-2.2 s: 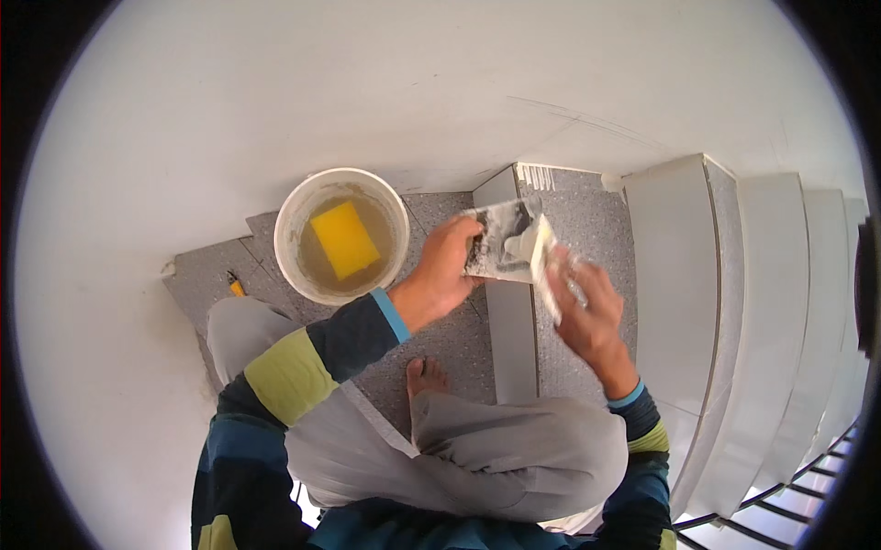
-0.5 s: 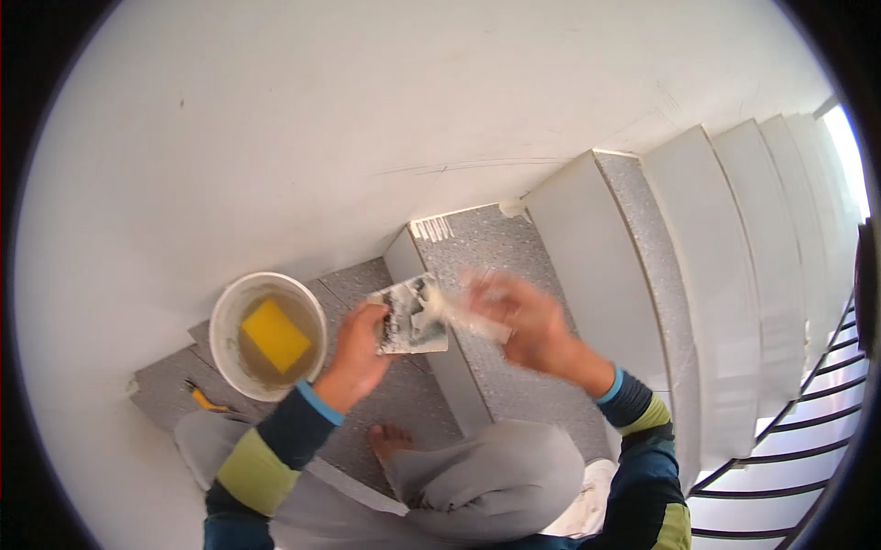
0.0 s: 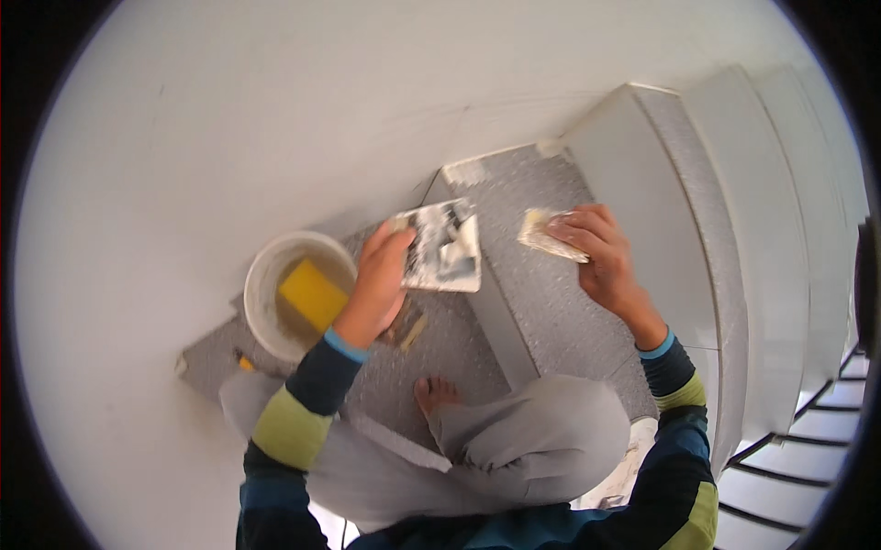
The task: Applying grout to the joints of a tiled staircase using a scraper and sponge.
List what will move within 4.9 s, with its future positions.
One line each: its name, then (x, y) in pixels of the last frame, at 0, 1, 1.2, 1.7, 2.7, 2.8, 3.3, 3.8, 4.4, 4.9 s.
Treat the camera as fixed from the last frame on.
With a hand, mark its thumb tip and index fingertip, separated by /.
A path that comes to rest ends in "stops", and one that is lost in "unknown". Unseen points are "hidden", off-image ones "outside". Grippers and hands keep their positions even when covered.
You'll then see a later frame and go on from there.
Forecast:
metal scraper with grout: (440, 247) (411, 239) (417, 249) (420, 249) (387, 239) (387, 239) (411, 242) (399, 258) (429, 262) (399, 269)
yellow plastic scraper: (551, 234) (565, 133) (565, 146) (520, 235) (563, 138) (579, 130) (660, 135) (592, 311) (636, 387) (659, 433)
left hand: (402, 227)/(413, 217) (382, 221)/(393, 210) (381, 230)/(394, 220) (397, 240)/(412, 228) (368, 225)/(383, 210) (367, 227)/(381, 208) (388, 228)/(403, 213) (397, 252)/(396, 257) (412, 247)/(421, 247) (382, 250)/(397, 235)
right hand: (571, 244)/(552, 227) (581, 164)/(580, 154) (580, 180)/(583, 176) (521, 258)/(517, 241) (571, 138)/(567, 135) (583, 128)/(580, 124) (631, 138)/(624, 130) (587, 330)/(579, 312) (631, 374)/(642, 342) (569, 148)/(564, 140)

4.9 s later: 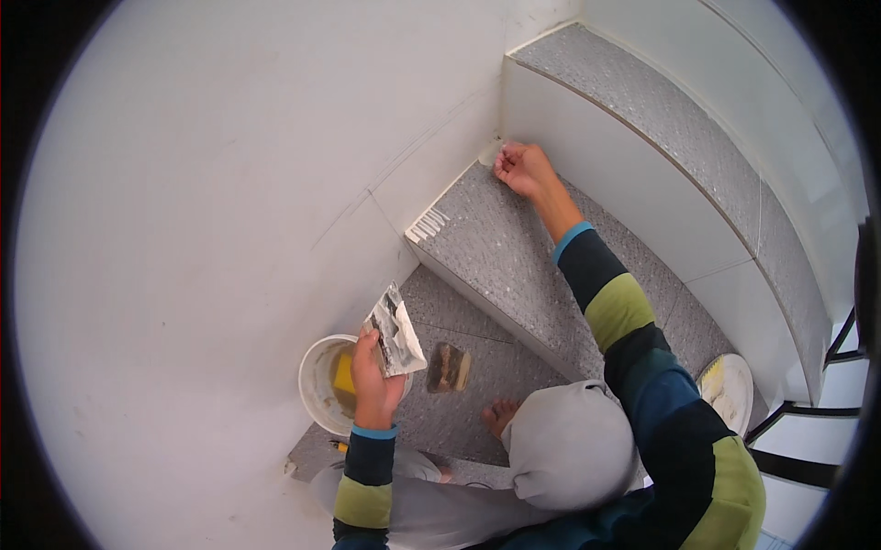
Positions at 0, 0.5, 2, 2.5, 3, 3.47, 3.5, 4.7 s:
metal scraper with grout: (395, 334) (406, 334) (407, 332) (410, 338) (413, 335) (404, 332) (404, 330) (401, 337)
left hand: (374, 326)/(382, 309) (382, 332)/(390, 312) (380, 329)/(388, 311) (386, 334)/(401, 322) (383, 326)/(391, 312) (382, 331)/(388, 320) (379, 332)/(386, 321) (369, 339)/(381, 325)
right hand: (502, 142)/(497, 136) (505, 184)/(520, 163) (466, 182)/(471, 162) (460, 337)/(407, 320) (462, 306)/(427, 293) (465, 290)/(431, 289) (465, 282)/(429, 281) (453, 194)/(419, 205)

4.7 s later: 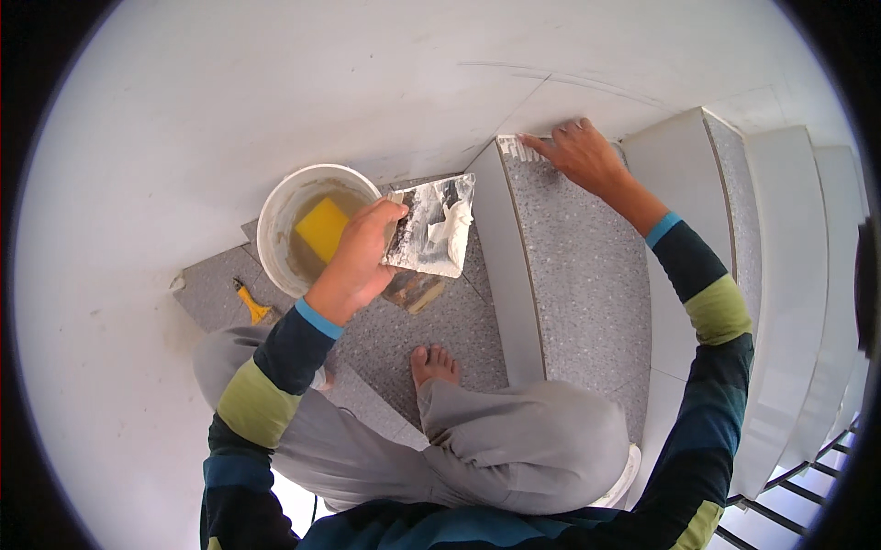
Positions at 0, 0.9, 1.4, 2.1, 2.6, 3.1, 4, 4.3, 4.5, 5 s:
metal scraper with grout: (431, 227) (454, 244) (431, 227) (437, 226) (435, 229) (446, 220) (434, 217) (420, 218) (424, 218) (427, 221)
left hand: (397, 203)/(416, 199) (435, 212)/(448, 205) (407, 210)/(420, 204) (415, 207)/(432, 195) (414, 209)/(431, 199) (436, 201)/(454, 197) (423, 199)/(439, 196) (407, 201)/(423, 195) (411, 197)/(428, 196) (415, 199)/(428, 197)
right hand: (560, 146)/(526, 127) (530, 254)/(510, 223) (557, 234)/(554, 204) (618, 163)/(621, 140) (610, 185)/(610, 158) (538, 283)/(530, 242) (596, 181)/(609, 162) (603, 152)/(625, 148) stops

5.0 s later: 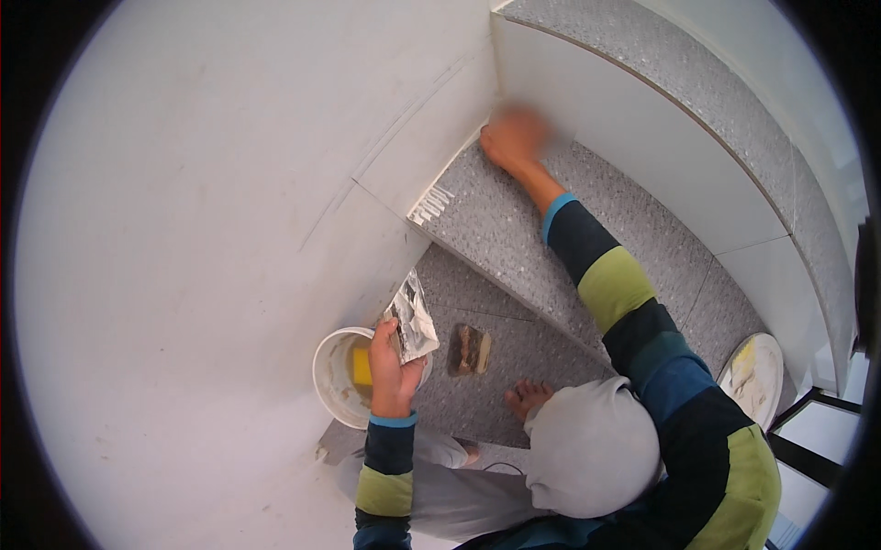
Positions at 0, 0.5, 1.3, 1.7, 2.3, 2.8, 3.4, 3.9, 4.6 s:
metal scraper with grout: (412, 319) (407, 323) (412, 318) (411, 315) (420, 316) (437, 320) (433, 321) (414, 318) (410, 323)
left hand: (390, 315)/(400, 303) (388, 320)/(399, 308) (395, 315)/(407, 302) (392, 311)/(403, 297) (400, 311)/(413, 297) (407, 314)/(418, 294) (407, 314)/(417, 295) (394, 315)/(405, 301) (387, 319)/(397, 305)
right hand: (491, 126)/(509, 106) (487, 123)/(499, 110) (479, 151)/(483, 128) (470, 154)/(474, 134) (486, 290)/(436, 291) (485, 295)/(443, 301) (486, 293)/(448, 297) (493, 133)/(497, 114) (484, 140)/(495, 109)

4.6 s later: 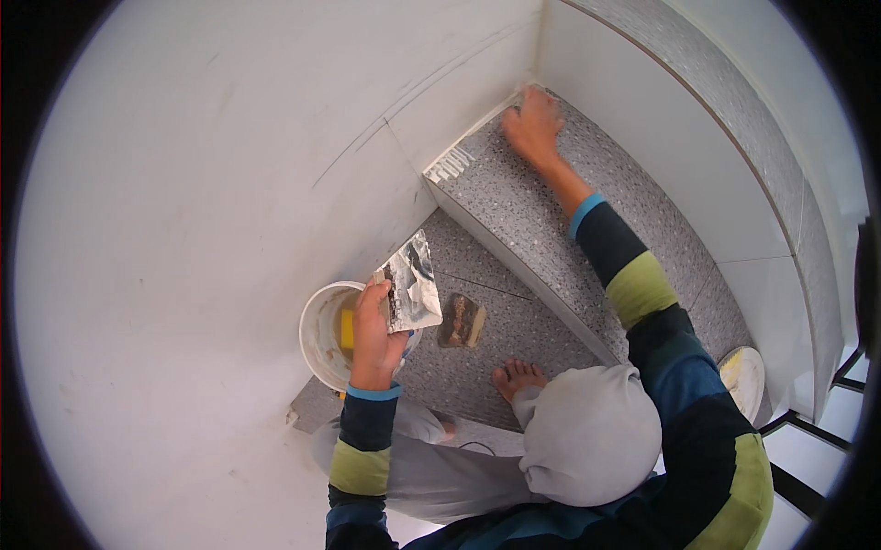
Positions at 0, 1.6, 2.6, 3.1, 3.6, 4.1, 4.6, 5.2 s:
metal scraper with grout: (409, 285) (414, 277) (377, 285) (375, 293) (372, 297) (370, 291) (368, 292) (355, 333)
left hand: (385, 278)/(398, 264) (385, 272)/(396, 256) (359, 278)/(372, 263) (349, 289)/(360, 277) (348, 290)/(361, 278) (349, 287)/(360, 275) (357, 287)/(369, 276) (334, 311)/(345, 295)
right hand: (508, 110)/(523, 82) (495, 269)/(438, 260) (477, 203)/(463, 184) (456, 155)/(478, 124) (457, 155)/(491, 114) (410, 247)/(418, 187) (453, 311)/(417, 263) (637, 271)/(657, 231)

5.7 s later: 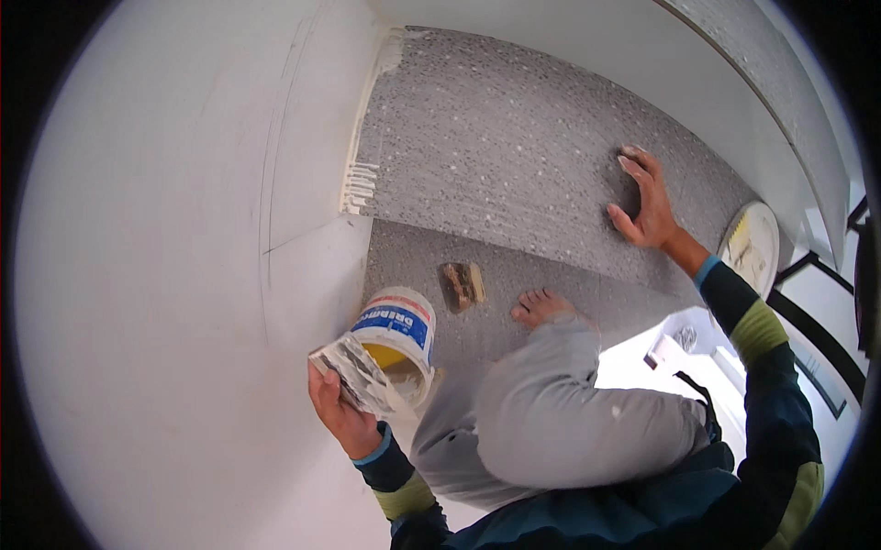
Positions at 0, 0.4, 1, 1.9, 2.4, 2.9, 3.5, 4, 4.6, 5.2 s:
metal scraper with grout: (355, 375) (300, 392) (481, 306) (488, 325) (469, 318) (410, 355) (420, 353) (427, 351) stops
left hand: (324, 368)/(332, 340) (256, 401)/(252, 346) (449, 317)/(447, 281) (442, 339)/(443, 296) (440, 330)/(439, 296) (394, 371)/(382, 344) unknown
right hand: (616, 201)/(623, 156) (609, 205)/(614, 156) (606, 193)/(605, 147) (598, 286)/(536, 305) (559, 270)/(529, 310) (373, 43)/(371, 36) (359, 35)/(361, 31) (386, 37)/(386, 29) (363, 13)/(364, 10) outside

